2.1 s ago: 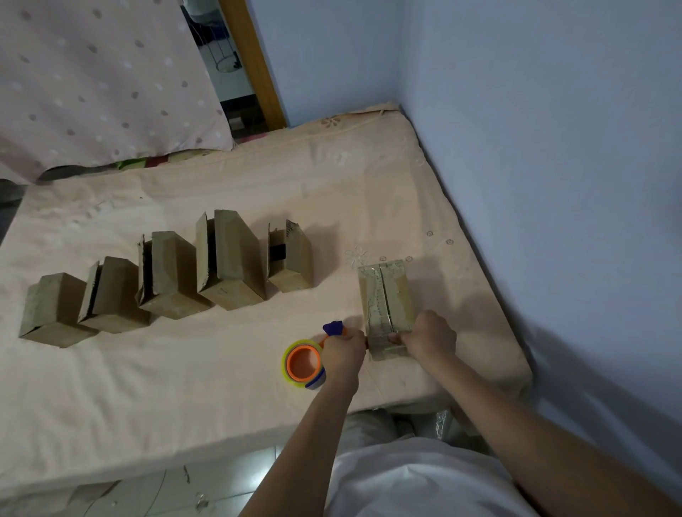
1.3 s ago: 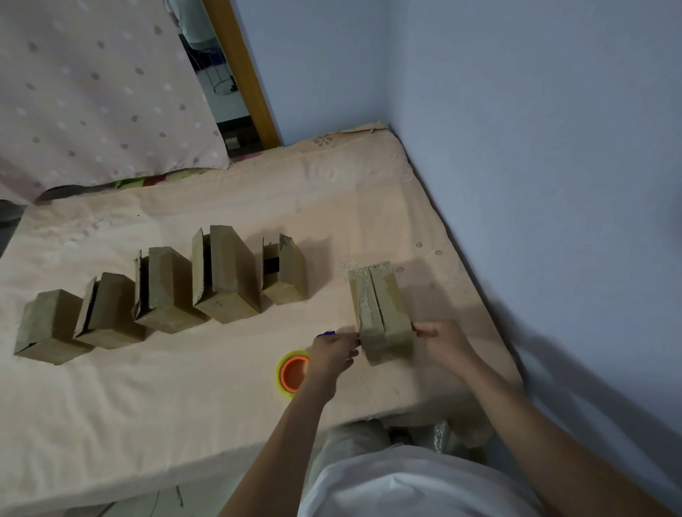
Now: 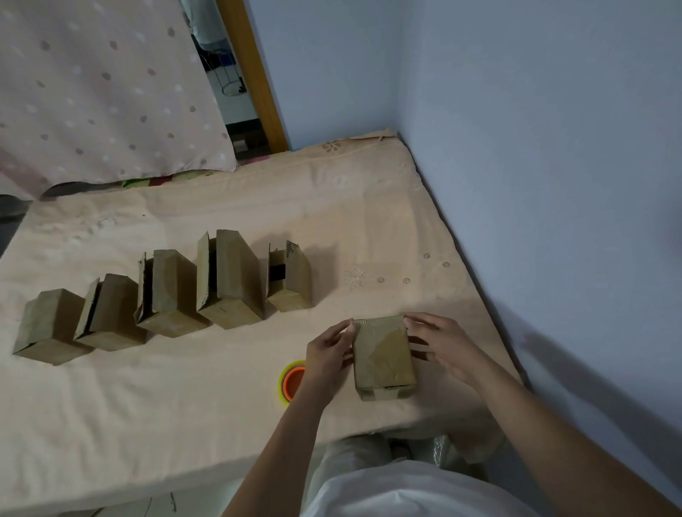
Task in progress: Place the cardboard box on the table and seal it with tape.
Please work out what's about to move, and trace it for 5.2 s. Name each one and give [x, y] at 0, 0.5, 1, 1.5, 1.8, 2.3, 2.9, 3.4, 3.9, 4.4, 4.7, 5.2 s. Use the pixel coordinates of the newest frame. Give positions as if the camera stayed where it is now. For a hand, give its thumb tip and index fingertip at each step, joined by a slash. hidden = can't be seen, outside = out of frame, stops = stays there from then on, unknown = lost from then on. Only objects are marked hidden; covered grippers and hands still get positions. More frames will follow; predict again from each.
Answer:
left hand: [353, 328]/[356, 323] [354, 321]/[355, 323] [354, 320]/[356, 324] [356, 319]/[365, 321] [351, 324]/[363, 328] [369, 318]/[360, 333] [360, 322]/[346, 316] [360, 319]/[356, 340] [368, 323]/[365, 348] [368, 334]/[361, 348] [372, 322]/[358, 346] [363, 321]/[357, 337]
right hand: [404, 320]/[399, 314] [393, 317]/[396, 320] [391, 317]/[395, 317] [398, 318]/[390, 309] [400, 322]/[391, 323] [393, 307]/[395, 324] [391, 314]/[381, 319] [383, 315]/[388, 332] [396, 317]/[403, 335] [386, 326]/[402, 334] [386, 315]/[404, 327] [397, 304]/[405, 317]

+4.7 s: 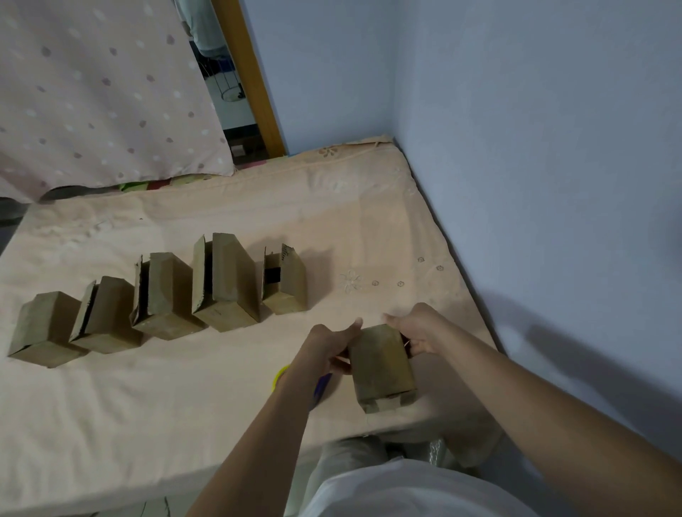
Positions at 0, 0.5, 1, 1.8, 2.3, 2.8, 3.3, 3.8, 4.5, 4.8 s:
taped brown cardboard box: [380, 367] [380, 353] [379, 329] [379, 337] [377, 332] [397, 348] [391, 354] [386, 332] [388, 329] [384, 322]
blue and orange tape dispenser: [313, 388] [313, 388] [313, 388] [313, 388] [313, 388] [313, 388] [313, 388] [313, 388] [307, 364] [323, 339]
left hand: [365, 324]/[351, 348] [355, 323]/[350, 339] [383, 339]/[356, 339] [371, 308]/[348, 282] [363, 304]/[349, 282] [379, 336]/[367, 337] [376, 349]/[366, 347] [368, 328]/[364, 325] [312, 391]/[309, 389] [307, 354]/[312, 360]
right hand: [379, 318]/[397, 329] [390, 306]/[398, 319] [384, 337]/[393, 324] [386, 362]/[400, 370] [393, 350]/[402, 355] [398, 308]/[402, 305] [393, 352]/[403, 358] [389, 328]/[399, 333] [393, 324]/[401, 334] [394, 305]/[410, 304]

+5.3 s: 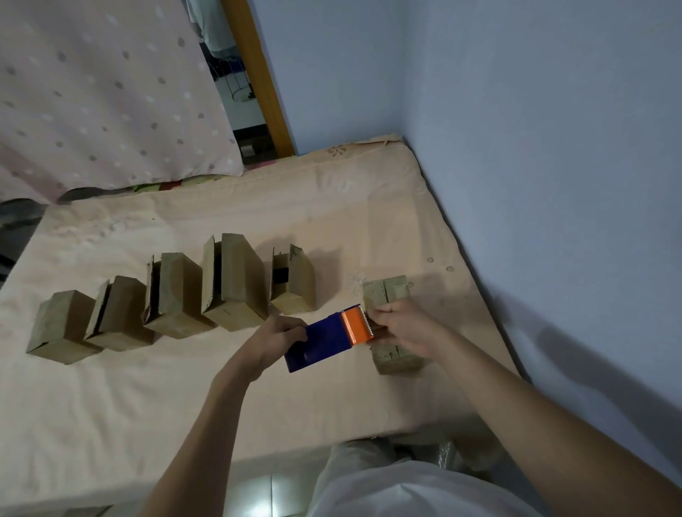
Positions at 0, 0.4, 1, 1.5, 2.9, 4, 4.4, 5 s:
blue and orange tape dispenser: [325, 339] [328, 344] [332, 352] [340, 363] [344, 360] [343, 364] [340, 362] [311, 366]
left hand: [306, 334]/[312, 341] [324, 322]/[319, 337] [339, 341]/[324, 346] [345, 350]/[338, 357] [349, 347]/[340, 353] [351, 352]/[336, 361] [348, 350]/[335, 359] [326, 351]/[308, 358]
right hand: [365, 313]/[362, 319] [371, 323]/[367, 323] [411, 328]/[410, 333] [431, 345]/[430, 348] [428, 342]/[435, 348] [392, 346]/[420, 335] stops

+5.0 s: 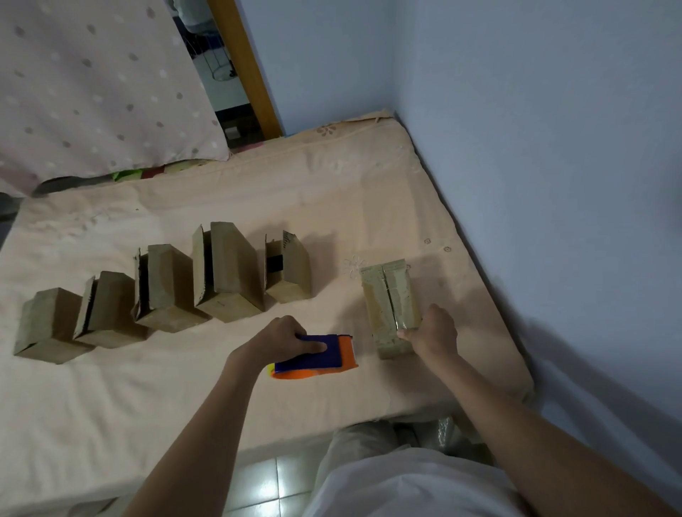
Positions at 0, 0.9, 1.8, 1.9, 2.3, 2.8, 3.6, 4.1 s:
taped brown cardboard box: [390, 308] [391, 308] [391, 309] [391, 308] [391, 309] [391, 309] [392, 309] [386, 323]
blue and orange tape dispenser: [312, 356] [301, 343] [301, 362] stops
left hand: [326, 339]/[308, 347] [316, 340]/[302, 343] [361, 346]/[359, 345] [359, 346]/[356, 343] [364, 354]/[360, 345] [376, 356]/[372, 349] [368, 342]/[375, 351] [340, 311]/[353, 301]
right hand: [398, 331]/[423, 321] [397, 330]/[424, 319] [397, 331]/[424, 319] [398, 332]/[425, 319] [398, 331]/[424, 319] [397, 330]/[423, 319] [399, 323]/[420, 324] [426, 306]/[409, 279]

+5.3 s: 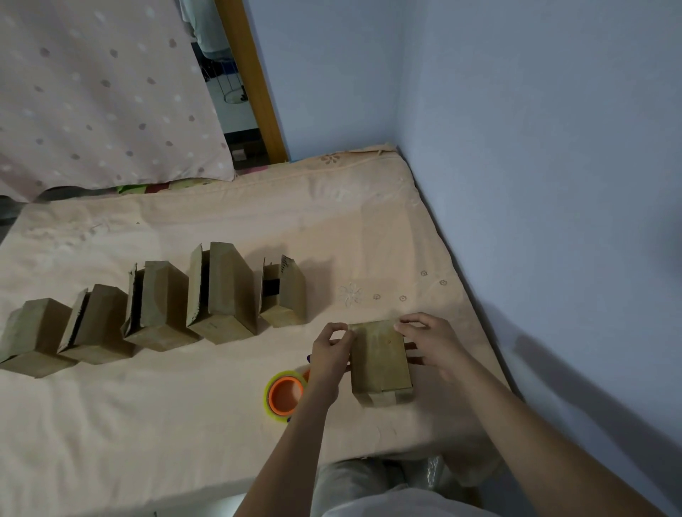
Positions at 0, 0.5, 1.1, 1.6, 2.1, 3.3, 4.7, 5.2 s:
left hand: [353, 328]/[354, 328] [352, 326]/[354, 331] [352, 333]/[359, 336] [360, 326]/[349, 321] [343, 329]/[345, 343] [349, 326]/[348, 345] [377, 338]/[363, 351] [385, 328]/[356, 345]
right hand: [393, 323]/[395, 321] [392, 322]/[394, 319] [389, 328]/[387, 327] [373, 324]/[393, 329] [390, 319]/[382, 330] [393, 318]/[390, 330] [384, 377]/[385, 345] [379, 375]/[391, 348]

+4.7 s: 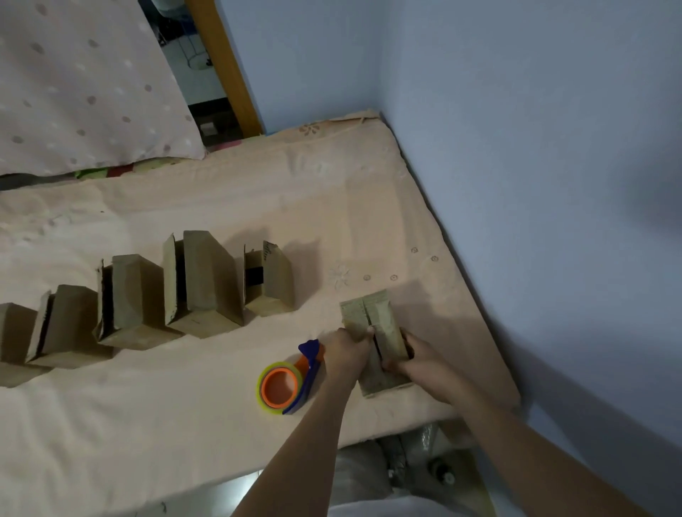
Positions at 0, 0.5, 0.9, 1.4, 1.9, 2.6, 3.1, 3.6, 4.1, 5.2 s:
taped brown cardboard box: [376, 342] [375, 345] [376, 345] [367, 342] [278, 355] [84, 418] [14, 424] outside outside outside
left hand: [370, 323]/[356, 337] [378, 313]/[349, 331] [364, 334]/[353, 341] [359, 341]/[350, 346] [262, 351]/[257, 356] [54, 420]/[66, 420] outside outside outside outside
right hand: [380, 364]/[378, 331] [374, 361]/[384, 333] [379, 337]/[383, 340] [371, 336]/[377, 339] [272, 341]/[301, 338] [55, 415]/[111, 395] outside/[44, 396] outside outside outside

